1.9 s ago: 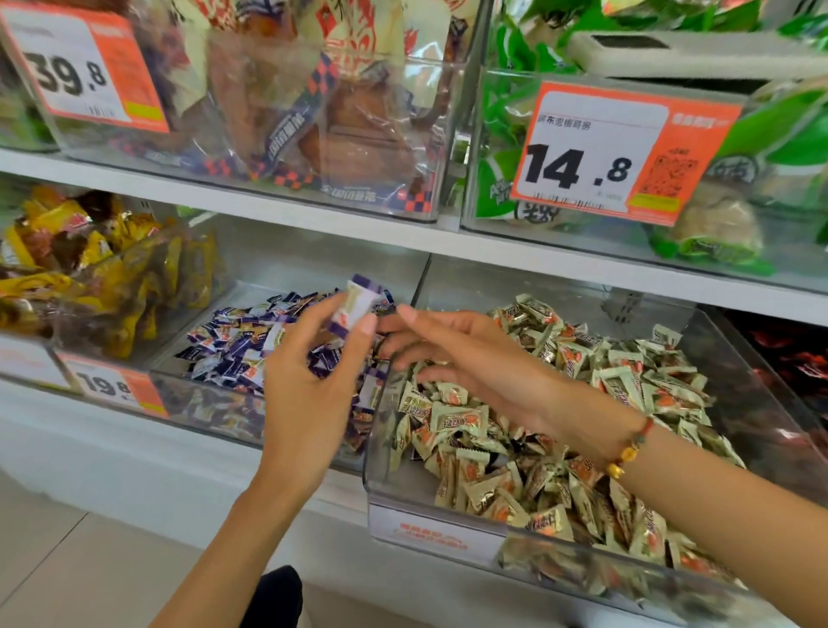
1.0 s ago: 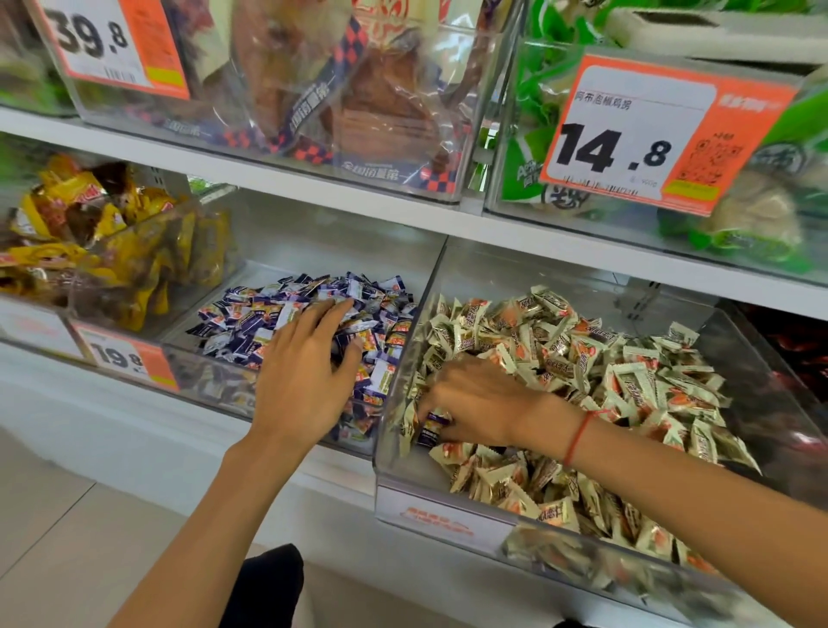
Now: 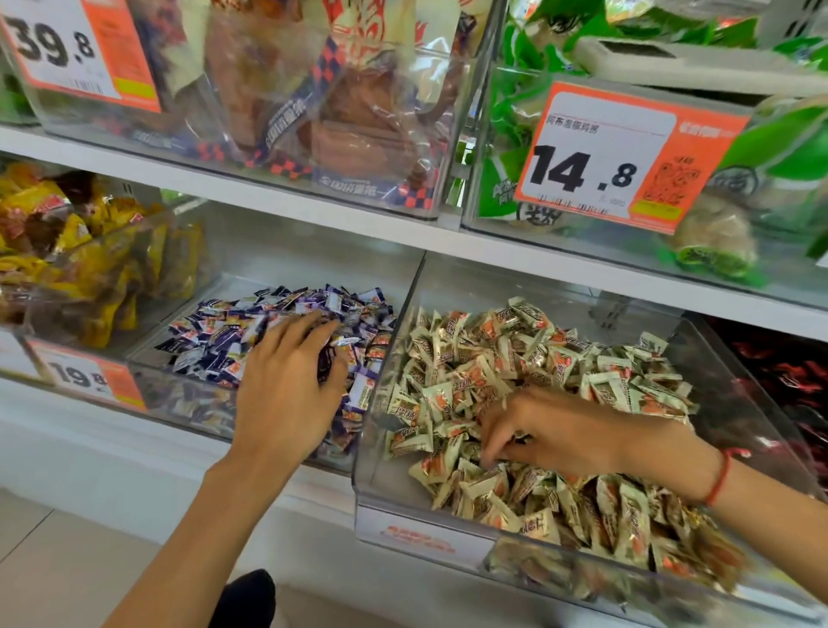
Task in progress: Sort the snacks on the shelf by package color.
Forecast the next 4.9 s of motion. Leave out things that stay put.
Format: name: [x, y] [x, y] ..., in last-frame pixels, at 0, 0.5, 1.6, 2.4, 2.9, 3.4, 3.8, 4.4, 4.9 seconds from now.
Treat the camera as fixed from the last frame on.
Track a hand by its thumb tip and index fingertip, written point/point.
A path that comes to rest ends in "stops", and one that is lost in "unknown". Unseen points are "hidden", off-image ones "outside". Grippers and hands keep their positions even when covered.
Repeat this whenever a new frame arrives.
purple and white candy packet: hidden [510, 440] [447, 376] [423, 376] [429, 373] [287, 322] hidden hidden hidden
purple and white candy packet: hidden hidden hidden [470, 451] [498, 428] hidden hidden hidden hidden
left hand: [340, 357]/[331, 325] [341, 363]/[336, 325] [457, 389]/[452, 355] [447, 387]/[441, 359] [441, 388]/[438, 352] [307, 315]/[286, 291] [343, 363]/[344, 334] [219, 339]/[253, 311] [363, 367]/[381, 342]
right hand: [490, 461]/[469, 461] [483, 456]/[475, 452] [472, 464]/[459, 436] [454, 463]/[442, 431] [489, 429]/[476, 424] [370, 295]/[365, 279] [469, 470]/[469, 467] [369, 361]/[364, 335] [370, 324]/[357, 294]

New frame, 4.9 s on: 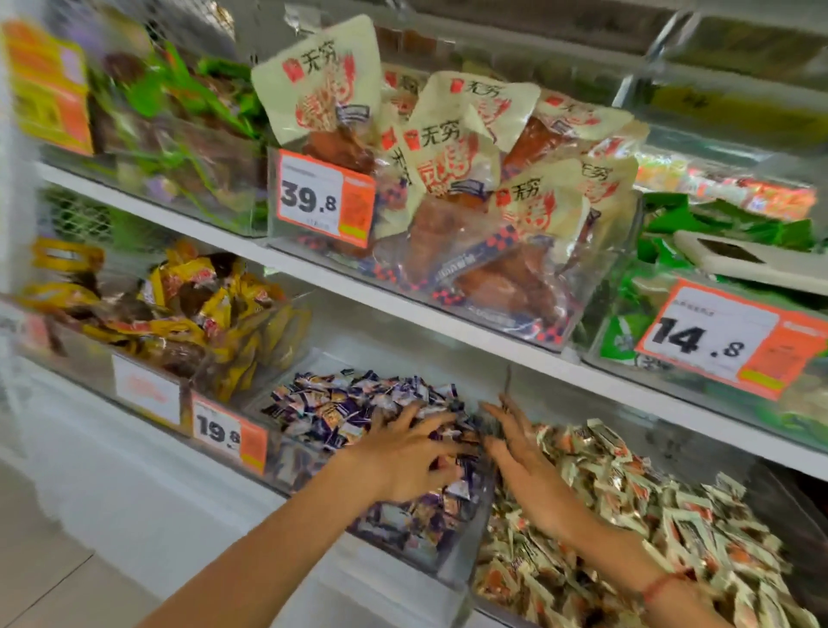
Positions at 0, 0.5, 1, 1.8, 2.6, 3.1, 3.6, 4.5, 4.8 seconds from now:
purple and white candy packet: hidden hidden hidden hidden [596, 558] [590, 554] [608, 481] [549, 465] [560, 497]
left hand: [459, 465]/[471, 441] [393, 405]/[379, 385] [406, 426]/[402, 390] [626, 535]/[649, 532] [551, 514]/[601, 496] [549, 512]/[596, 492] [629, 497]/[618, 481] [561, 482]/[553, 448] [568, 510]/[559, 475]
right hand: [479, 427]/[470, 398] [488, 432]/[475, 402] [484, 431]/[465, 401] [638, 589]/[608, 562] [613, 561]/[611, 562] [588, 553]/[588, 543] [622, 525]/[617, 495] outside/[578, 609] outside

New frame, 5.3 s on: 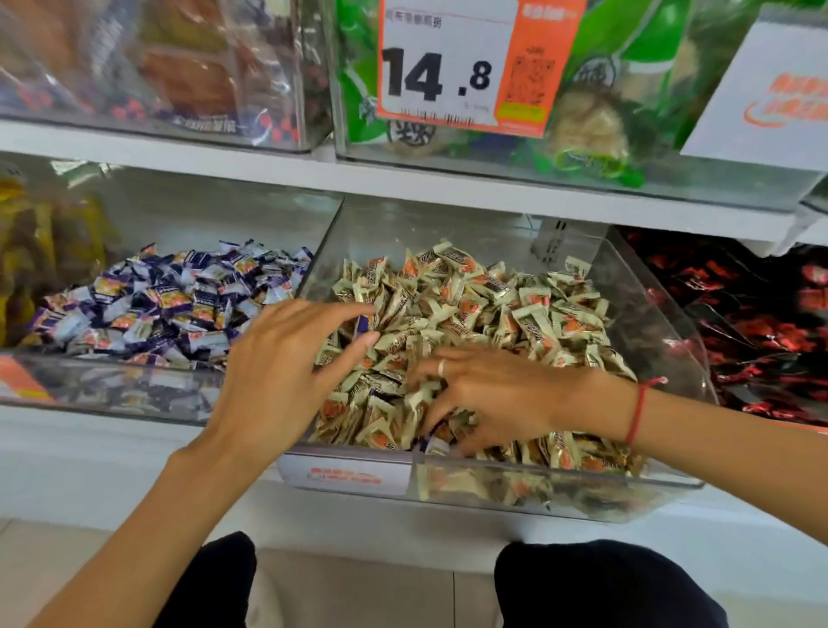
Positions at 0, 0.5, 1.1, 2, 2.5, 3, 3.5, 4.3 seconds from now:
purple and white candy packet: [364, 325] [346, 303] hidden hidden hidden hidden hidden hidden
purple and white candy packet: [439, 447] [415, 335] hidden hidden hidden hidden hidden hidden
purple and white candy packet: hidden hidden hidden hidden hidden [403, 432] [401, 358] hidden
left hand: [377, 341]/[372, 308] [353, 316]/[355, 279] [231, 278]/[233, 251] [300, 306]/[310, 285] [328, 299]/[333, 276] [229, 310]/[227, 284] [334, 319]/[347, 293] [290, 284]/[285, 262]
right hand: [441, 450]/[414, 425] [421, 332]/[407, 336] [330, 296]/[329, 290] [387, 384]/[367, 377] [343, 306]/[334, 304] [390, 441]/[387, 418] [404, 357]/[385, 355] [411, 368]/[399, 355]

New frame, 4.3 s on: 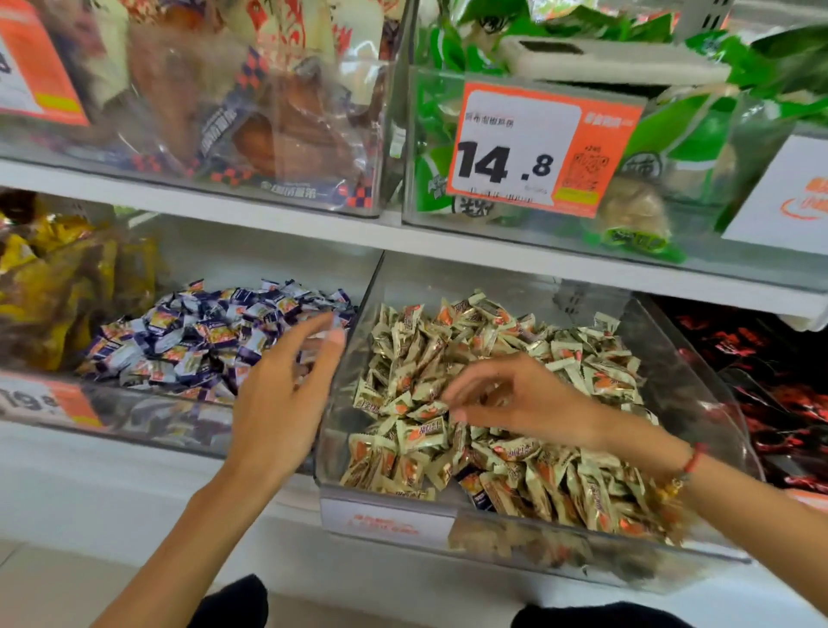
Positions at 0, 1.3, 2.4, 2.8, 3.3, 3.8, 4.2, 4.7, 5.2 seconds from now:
purple and white candy packet: [474, 488] [293, 327] hidden hidden hidden hidden hidden hidden hidden
purple and white candy packet: hidden hidden hidden [500, 499] [548, 406] [532, 454] [564, 449] [566, 451] [534, 501]
left hand: [348, 335]/[338, 311] [311, 331]/[304, 306] [483, 488]/[486, 474] [449, 476]/[479, 436] [489, 470]/[508, 459] [486, 465]/[494, 444] [469, 441]/[486, 439] [481, 473]/[507, 466] [474, 444]/[500, 451]
right hand: [451, 420]/[439, 405] [457, 456]/[435, 437] [540, 494]/[535, 485] [494, 505]/[489, 472] [537, 423]/[542, 411] [509, 476]/[498, 450] [543, 467]/[528, 457] [543, 467]/[529, 462] [540, 503]/[490, 509]

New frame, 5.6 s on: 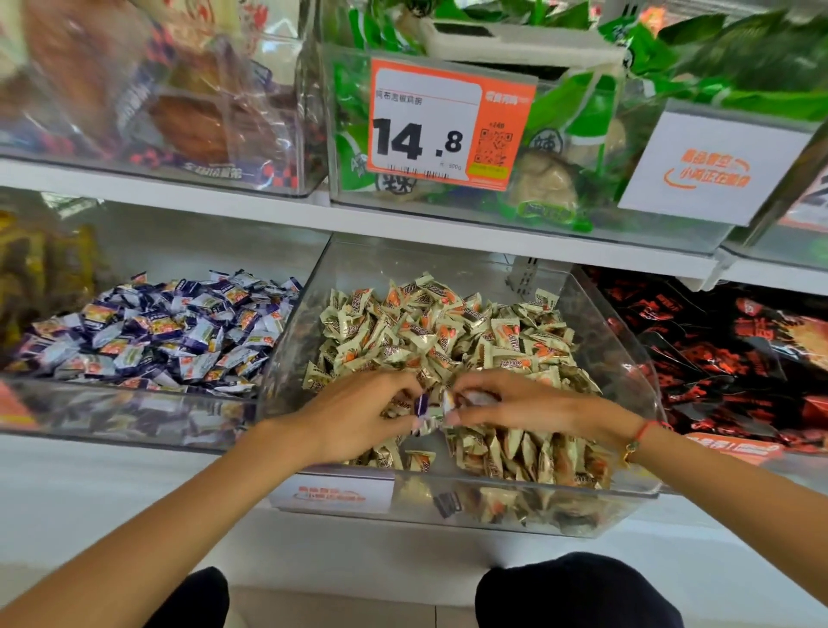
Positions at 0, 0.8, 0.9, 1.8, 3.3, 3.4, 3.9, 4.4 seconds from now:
purple and white candy packet: [452, 401] [461, 396] [465, 431] [405, 322] hidden hidden hidden hidden
purple and white candy packet: [422, 407] [396, 366] [396, 367] [209, 301] hidden hidden hidden hidden
purple and white candy packet: [448, 502] [448, 502] [448, 502] [350, 321] hidden hidden hidden hidden
left hand: [426, 423]/[430, 403] [404, 379]/[398, 351] [403, 378]/[397, 349] [246, 327]/[237, 294] unknown
right hand: [444, 420]/[443, 417] [440, 455]/[448, 439] [455, 485]/[449, 474] [350, 322]/[347, 325] [610, 457]/[591, 447] [603, 455]/[592, 444] [521, 486]/[478, 461] [500, 442]/[482, 448]

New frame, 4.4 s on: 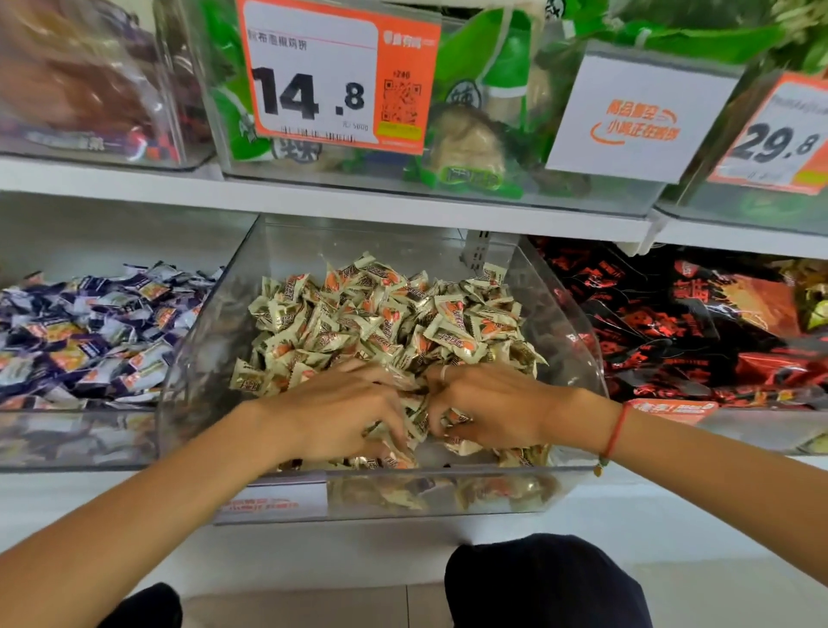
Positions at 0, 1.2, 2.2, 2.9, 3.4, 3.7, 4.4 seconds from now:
purple and white candy packet: hidden [391, 330] [164, 304] hidden hidden hidden hidden
left hand: [403, 454]/[420, 441] [400, 334]/[403, 330] [192, 288]/[220, 272] [439, 361]/[432, 338] [413, 450]/[446, 451] [303, 373]/[345, 388] [338, 342]/[331, 315]
right hand: [450, 425]/[432, 433] [419, 347]/[407, 312] [448, 373]/[422, 354] [561, 404]/[533, 392] [510, 383]/[493, 374] [446, 307]/[448, 286] [359, 386]/[377, 344]

